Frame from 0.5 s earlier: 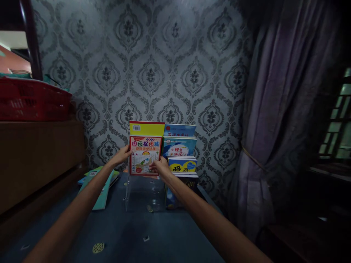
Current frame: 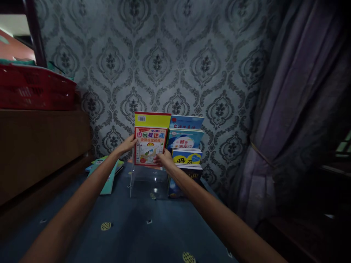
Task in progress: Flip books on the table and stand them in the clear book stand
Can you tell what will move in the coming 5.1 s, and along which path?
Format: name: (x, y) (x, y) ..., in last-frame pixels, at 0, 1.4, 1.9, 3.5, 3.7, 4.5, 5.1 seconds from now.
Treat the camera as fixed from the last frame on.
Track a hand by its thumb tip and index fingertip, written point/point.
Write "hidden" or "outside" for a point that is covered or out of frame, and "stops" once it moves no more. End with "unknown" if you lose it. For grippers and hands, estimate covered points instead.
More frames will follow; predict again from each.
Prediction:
teal Journey to the West book: (105, 178) (105, 178) (105, 178) (94, 201) (96, 224) (106, 245) (149, 243)
left hand: (138, 139)/(141, 136) (137, 140)/(140, 137) (136, 142)/(138, 140) (98, 221)/(100, 217) (113, 249)/(108, 247) (108, 222)/(108, 206) (140, 221)/(140, 207)
right hand: (156, 155)/(157, 149) (157, 165)/(159, 155) (156, 165)/(159, 155) (147, 218)/(143, 209) (147, 219)/(143, 210) (144, 228)/(140, 215) (152, 220)/(148, 210)

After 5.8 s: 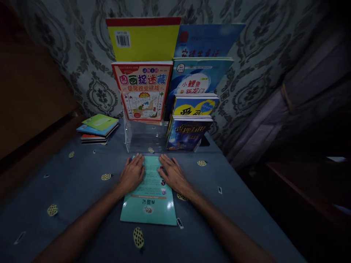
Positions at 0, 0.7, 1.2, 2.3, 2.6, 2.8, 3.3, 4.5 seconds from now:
left hand: (143, 167)/(145, 158) (141, 167)/(145, 159) (144, 169)/(152, 161) (158, 173)/(164, 165) (157, 173)/(165, 165) (157, 173)/(166, 167) (160, 185)/(170, 180) (170, 226)/(174, 204)
right hand: (159, 170)/(157, 158) (162, 168)/(158, 158) (170, 162)/(163, 155) (168, 165)/(162, 157) (169, 164)/(162, 157) (169, 164)/(162, 156) (166, 166)/(161, 158) (165, 167)/(159, 160)

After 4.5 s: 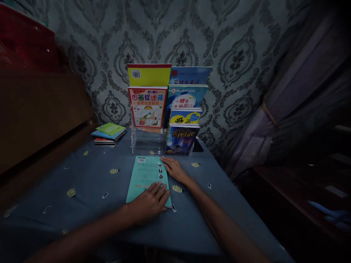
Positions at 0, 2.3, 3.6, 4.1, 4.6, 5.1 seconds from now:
left hand: (166, 208)/(170, 192) (142, 153)/(141, 156) (138, 159)/(141, 159) (137, 159)/(140, 157) (138, 161)/(146, 159) (146, 161)/(153, 158)
right hand: (164, 165)/(159, 159) (164, 173)/(164, 170) (161, 160)/(156, 156) (163, 158)/(159, 154) (167, 158)/(162, 153) (169, 156)/(163, 152)

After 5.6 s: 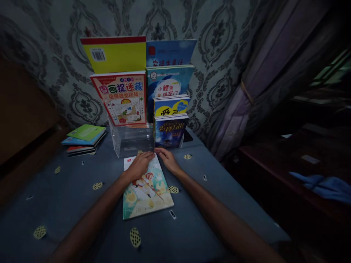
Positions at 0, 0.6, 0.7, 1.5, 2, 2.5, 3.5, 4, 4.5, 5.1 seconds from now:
left hand: (146, 162)/(156, 156) (146, 163)/(157, 156) (145, 164)/(157, 156) (146, 164)/(157, 157) (147, 159)/(155, 156) (144, 169)/(146, 161) (139, 163)/(139, 156) (142, 161)/(144, 155) (149, 161)/(158, 154) (148, 161)/(158, 155)
right hand: (159, 153)/(153, 149) (159, 153)/(153, 149) (159, 153)/(153, 149) (159, 157)/(153, 153) (156, 159)/(150, 155) (153, 164)/(147, 161) (152, 163)/(147, 157) (154, 162)/(147, 156) (158, 157)/(153, 147) (158, 159)/(152, 149)

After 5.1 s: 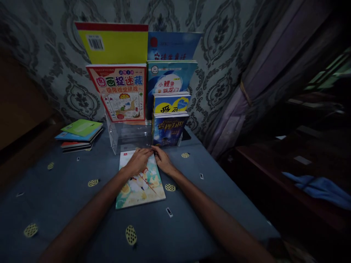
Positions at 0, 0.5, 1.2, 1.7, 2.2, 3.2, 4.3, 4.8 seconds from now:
left hand: (146, 158)/(155, 153) (146, 160)/(157, 155) (146, 169)/(156, 165) (146, 169)/(155, 164) (149, 170)/(157, 166) (151, 177)/(159, 173) (154, 195)/(164, 190) (158, 216)/(163, 198)
right hand: (156, 156)/(149, 146) (157, 157)/(147, 148) (155, 156)/(147, 150) (159, 167)/(150, 158) (165, 182)/(151, 174) (162, 196)/(154, 184) (167, 208)/(157, 198) (170, 210)/(158, 200)

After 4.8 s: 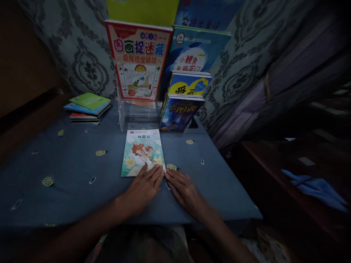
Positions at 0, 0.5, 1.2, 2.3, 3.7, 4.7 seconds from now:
left hand: (159, 186)/(166, 173) (131, 189)/(135, 174) (125, 187)/(130, 174) (128, 164)/(132, 159) (129, 141)/(133, 137) (154, 142)/(158, 135)
right hand: (171, 183)/(161, 174) (171, 182)/(161, 173) (128, 158)/(121, 154) (130, 144)/(121, 141) (159, 140)/(152, 134) (162, 136)/(158, 127)

